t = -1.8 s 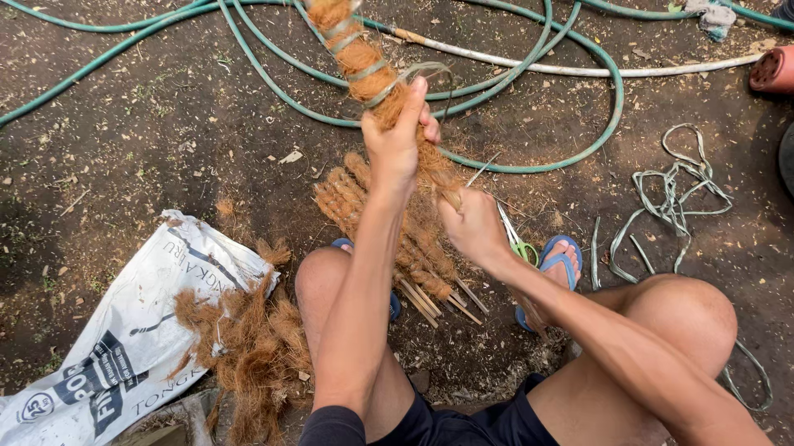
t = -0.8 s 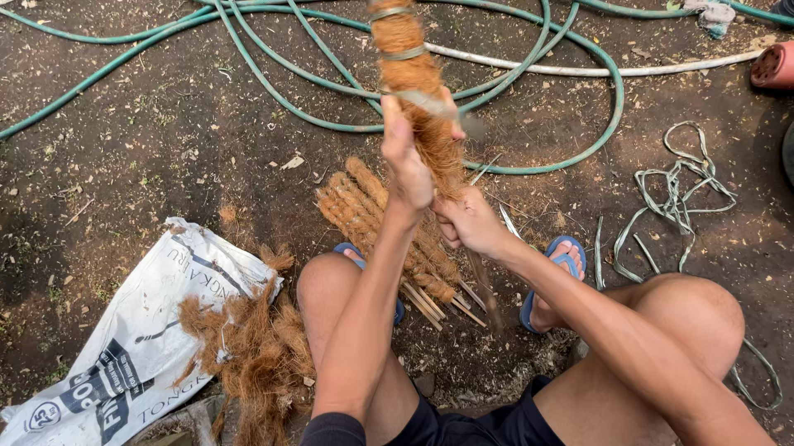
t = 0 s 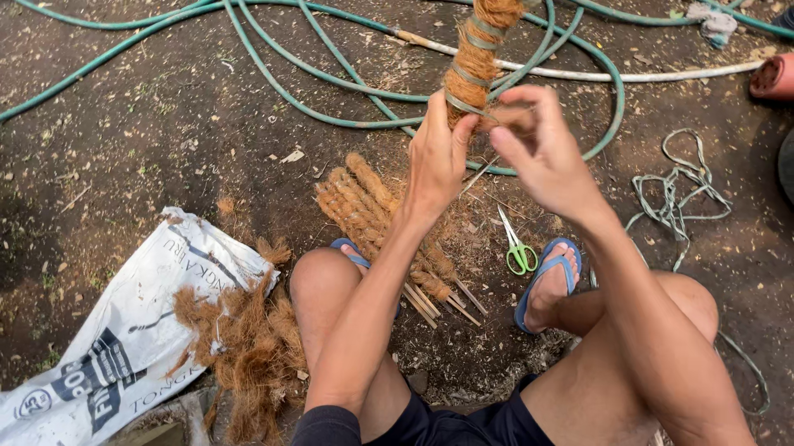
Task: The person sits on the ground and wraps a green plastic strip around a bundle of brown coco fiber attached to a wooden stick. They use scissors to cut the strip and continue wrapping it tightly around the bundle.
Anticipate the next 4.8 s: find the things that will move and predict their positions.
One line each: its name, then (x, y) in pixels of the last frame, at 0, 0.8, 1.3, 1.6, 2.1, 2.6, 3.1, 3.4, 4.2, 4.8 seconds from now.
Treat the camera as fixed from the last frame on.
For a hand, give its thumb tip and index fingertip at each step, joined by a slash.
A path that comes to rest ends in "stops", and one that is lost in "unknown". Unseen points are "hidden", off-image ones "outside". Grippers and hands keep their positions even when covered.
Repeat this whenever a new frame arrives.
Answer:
coco fiber pole on wooden stick: (462, 99) (436, 101) (417, 96) (469, 107) (579, 164) (499, 138) (457, 102) (447, 94) (461, 99) (547, 146)
green plastic strip: (481, 114) (470, 115) (453, 130) (503, 117) (559, 175) (507, 134) (507, 122) (499, 114) (484, 129) (538, 147)
left hand: (465, 111)/(453, 86) (427, 106)/(412, 84) (411, 99)/(396, 72) (471, 136)/(449, 99) (541, 207)/(542, 169) (508, 169)/(497, 173) (459, 105)/(461, 94) (439, 92)/(450, 83) (459, 100)/(468, 98) (530, 172)/(534, 150)
right hand: (495, 129)/(505, 113) (494, 124)/(484, 131) (473, 147)/(467, 142) (517, 119)/(493, 112) (457, 185)/(461, 192) (455, 164)/(438, 139) (537, 143)/(500, 116) (535, 146)/(500, 122) (503, 138)/(493, 145) (517, 155)/(509, 148)

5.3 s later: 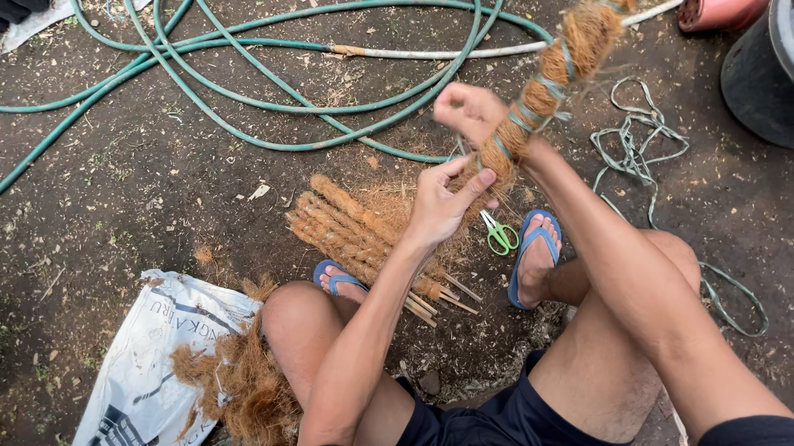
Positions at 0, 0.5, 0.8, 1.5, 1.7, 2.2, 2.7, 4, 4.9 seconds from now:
coco fiber pole on wooden stick: (506, 142) (503, 118) (504, 123) (386, 118) (372, 115) (373, 115) (331, 116) (365, 127) (356, 118)
green plastic strip: (462, 144) (413, 142) (420, 132) (418, 163) (416, 158) (473, 131) (448, 143) (399, 162) (395, 155)
left hand: (491, 174)/(501, 166) (468, 178)/(457, 167) (477, 180)/(458, 165) (417, 125)/(399, 114) (416, 120)/(389, 106) (415, 135)/(381, 99) (334, 105)/(340, 101) (330, 125)/(383, 129) (322, 114)/(372, 126)
right hand: (442, 117)/(446, 119) (433, 143)/(447, 128) (434, 126)/(435, 143) (437, 159)/(440, 186) (438, 166)/(438, 192) (550, 61)/(558, 109) (498, 112)/(497, 140) (400, 164)/(391, 162) (404, 154)/(403, 153)

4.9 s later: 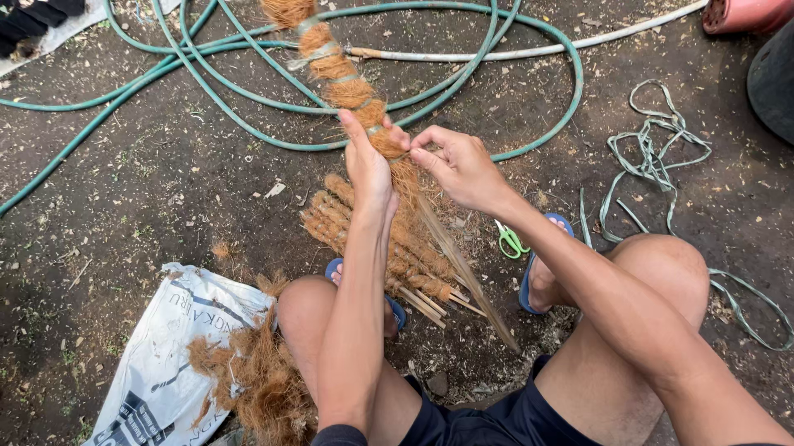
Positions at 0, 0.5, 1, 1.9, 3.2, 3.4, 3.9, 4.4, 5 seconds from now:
coco fiber pole on wooden stick: (370, 118) (383, 116) (380, 121) (356, 144) (354, 141) (334, 153) (301, 168) (325, 162) (390, 127)
green plastic strip: (407, 154) (408, 146) (393, 139) (396, 181) (405, 185) (398, 205) (394, 225) (408, 213) (425, 169)
left hand: (337, 113)/(385, 125) (360, 113)/(381, 115) (354, 125)/(399, 140) (339, 103)/(359, 122) (290, 78)/(282, 88) (272, 81)/(287, 96) (187, 109)/(248, 118) (217, 104)/(267, 97) (409, 132)/(411, 126)
right hand: (416, 153)/(415, 152) (417, 150)/(414, 148) (409, 167)/(420, 157) (395, 194)/(404, 173) (415, 207)/(429, 205) (427, 220)/(424, 217) (402, 236)/(423, 231) (412, 221)/(426, 218) (420, 173)/(429, 144)

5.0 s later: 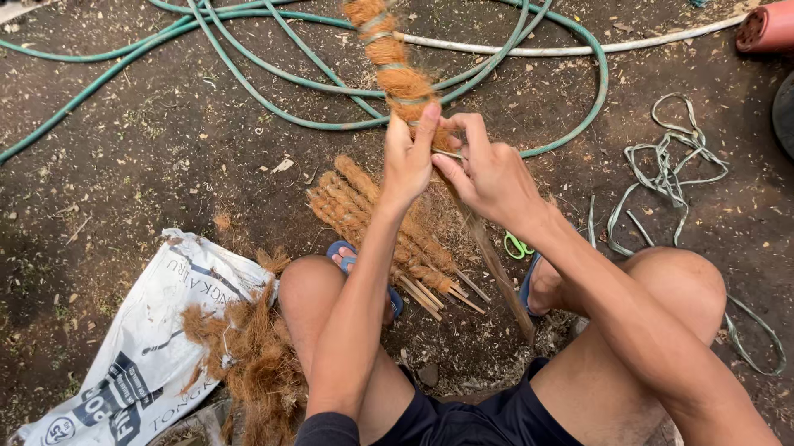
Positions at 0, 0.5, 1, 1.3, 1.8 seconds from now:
coco fiber pole on wooden stick: (413, 105) (416, 115) (422, 120) (429, 131) (335, 107)
green plastic strip: (447, 154) (453, 134) (470, 133) (487, 115) (432, 125)
left hand: (433, 113)/(434, 107) (452, 141)/(436, 117) (453, 151)/(440, 118) (452, 150)/(440, 114) (344, 95)/(317, 66)
right hand: (441, 158)/(453, 127) (469, 133)/(475, 128) (491, 125)/(495, 127) (516, 87)/(522, 87) (518, 134)/(522, 132)

